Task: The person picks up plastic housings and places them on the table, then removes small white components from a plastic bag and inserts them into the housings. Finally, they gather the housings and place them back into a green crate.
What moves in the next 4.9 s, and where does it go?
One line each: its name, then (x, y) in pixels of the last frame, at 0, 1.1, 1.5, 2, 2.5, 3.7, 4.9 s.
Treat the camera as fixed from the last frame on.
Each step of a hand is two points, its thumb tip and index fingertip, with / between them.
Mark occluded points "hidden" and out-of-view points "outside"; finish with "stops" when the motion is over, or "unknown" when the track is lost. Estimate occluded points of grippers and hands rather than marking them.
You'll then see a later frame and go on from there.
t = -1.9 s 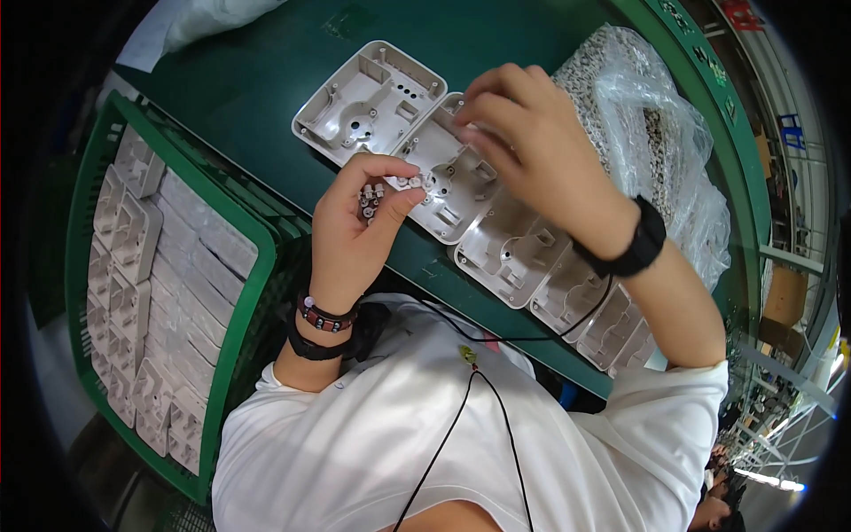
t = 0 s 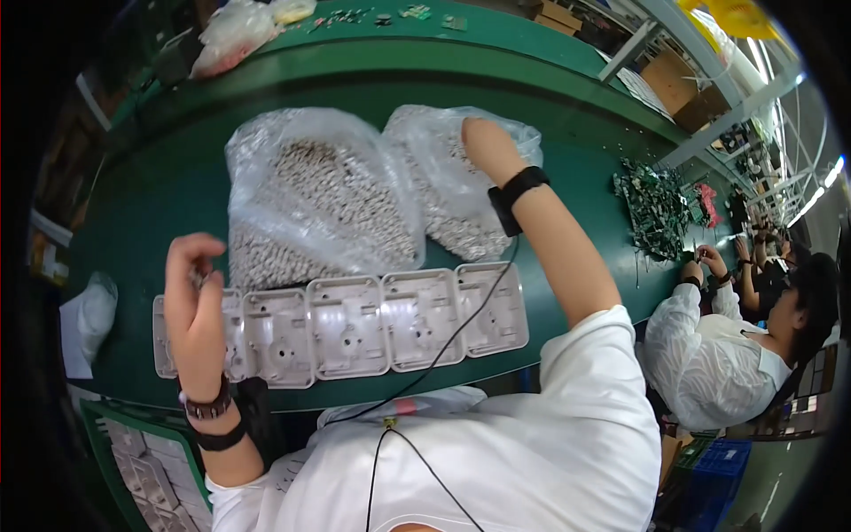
handful of small white components: hidden (454, 120) (425, 274) (432, 310) (439, 344) (403, 314) (353, 339)
small white component: hidden hidden hidden (492, 255) (478, 334) hidden hidden
left hand: (213, 282)/(215, 255) (391, 181)/(412, 174) (416, 243)/(444, 246) (454, 272)/(457, 286) (481, 352)/(465, 337) (411, 281)/(424, 274) (386, 324)/(393, 321)
right hand: (462, 147)/(459, 142) (443, 124)/(450, 129) (417, 291)/(425, 278) (484, 268)/(479, 244) (492, 344)/(489, 320) (471, 285)/(453, 271) (408, 327)/(398, 316)

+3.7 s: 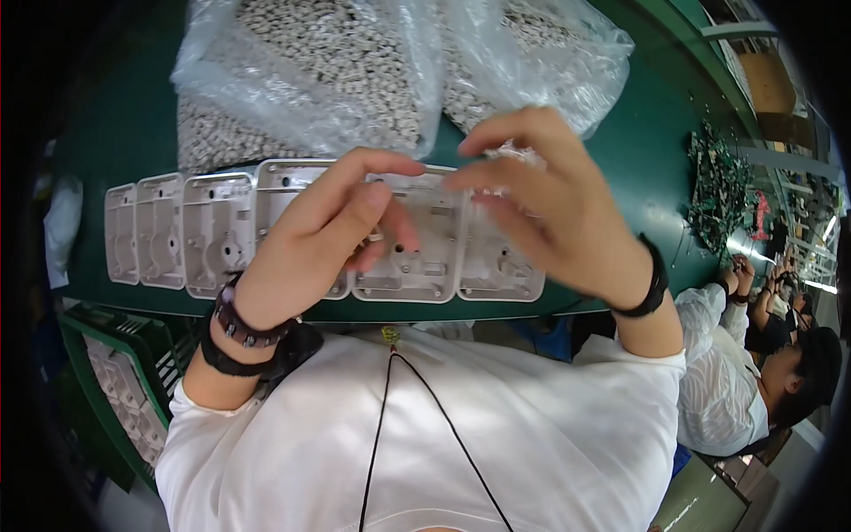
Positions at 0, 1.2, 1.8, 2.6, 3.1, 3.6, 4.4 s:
handful of small white components: (372, 237) (301, 257) hidden hidden (224, 296) (217, 251) hidden
small white component: hidden (356, 234) (388, 175) hidden hidden hidden hidden
left hand: (392, 191)/(422, 176) (346, 245)/(359, 239) (362, 262)/(372, 227) (215, 212)/(292, 201) (185, 248)/(279, 233) (150, 239)/(274, 208) (268, 256)/(262, 249)
right hand: (489, 209)/(468, 184) (380, 253)/(363, 239) (418, 185)/(412, 178) (378, 167)/(339, 158) (432, 183)/(396, 172) (262, 273)/(232, 254) (317, 181)/(303, 165)

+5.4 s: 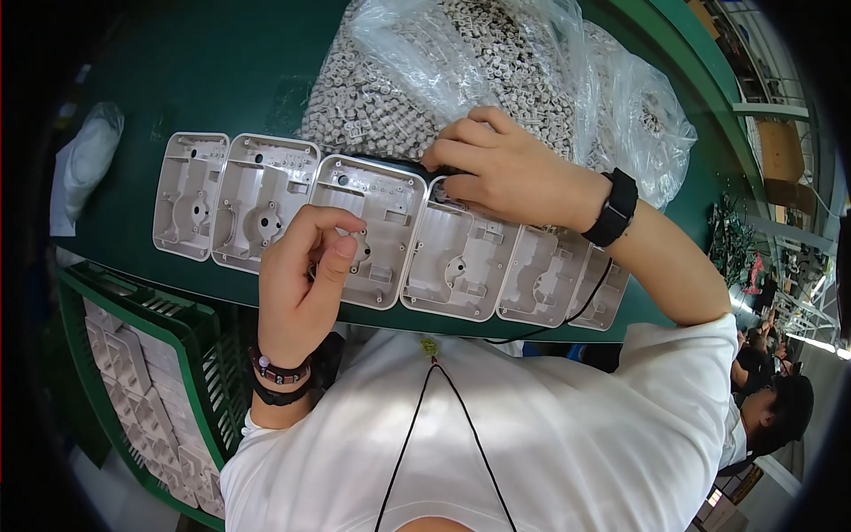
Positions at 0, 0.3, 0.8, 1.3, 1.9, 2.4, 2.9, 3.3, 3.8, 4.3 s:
small white component: (443, 190) (443, 190) (443, 191) hidden hidden hidden (445, 283) hidden hidden hidden
right hand: (468, 200)/(463, 192) (463, 200)/(454, 190) (473, 204)/(467, 195) (461, 195)/(450, 184) (457, 198)/(445, 191) (462, 270)/(450, 262) (459, 296)/(453, 279) (480, 204)/(472, 195) (465, 208)/(458, 200) (574, 263)/(556, 236)

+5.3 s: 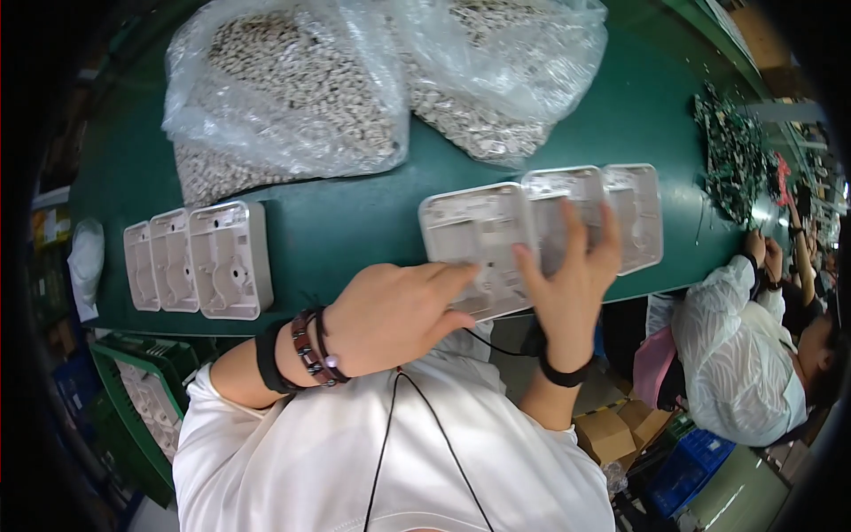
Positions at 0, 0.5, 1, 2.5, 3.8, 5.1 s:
white plastic housing: (140, 266) (151, 261) hidden (244, 245) stops
white plastic housing: (173, 261) (193, 258) hidden (311, 268) stops
white plastic housing: (229, 259) (257, 258) (294, 188) (354, 287) stops
white plastic housing: (479, 246) (615, 187) (628, 174) stops
white plastic housing: (565, 213) (660, 181) (679, 181) stops
white plastic housing: (634, 217) (699, 175) (709, 187) stops
small white component: hidden hidden hidden (412, 282) (397, 213) hidden
left hand: (466, 315)/(469, 273) (131, 266)/(128, 274) (146, 264)/(148, 255) (396, 303)/(400, 283) (383, 288)/(384, 262) (234, 193)/(278, 192)
right hand: (530, 248)/(572, 203) (641, 188)/(668, 158) (282, 270)/(297, 229) (416, 301)/(417, 241) (446, 210)/(420, 209) (298, 253)/(268, 225)

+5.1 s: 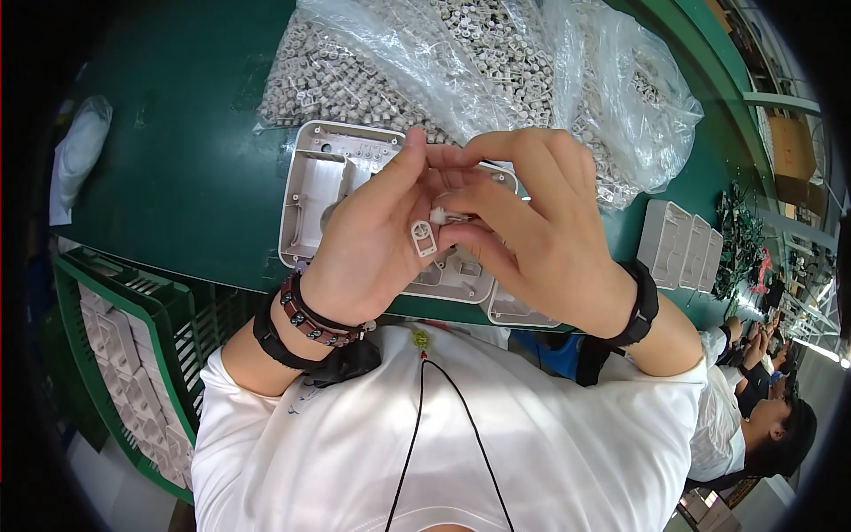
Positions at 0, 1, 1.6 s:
small white component: (443, 215) (450, 182) (443, 196)
left hand: (407, 132)/(471, 159) (413, 247)/(398, 216) (409, 276)/(416, 229)
right hand: (466, 232)/(463, 192) (482, 217)/(468, 199) (470, 204)/(462, 196)

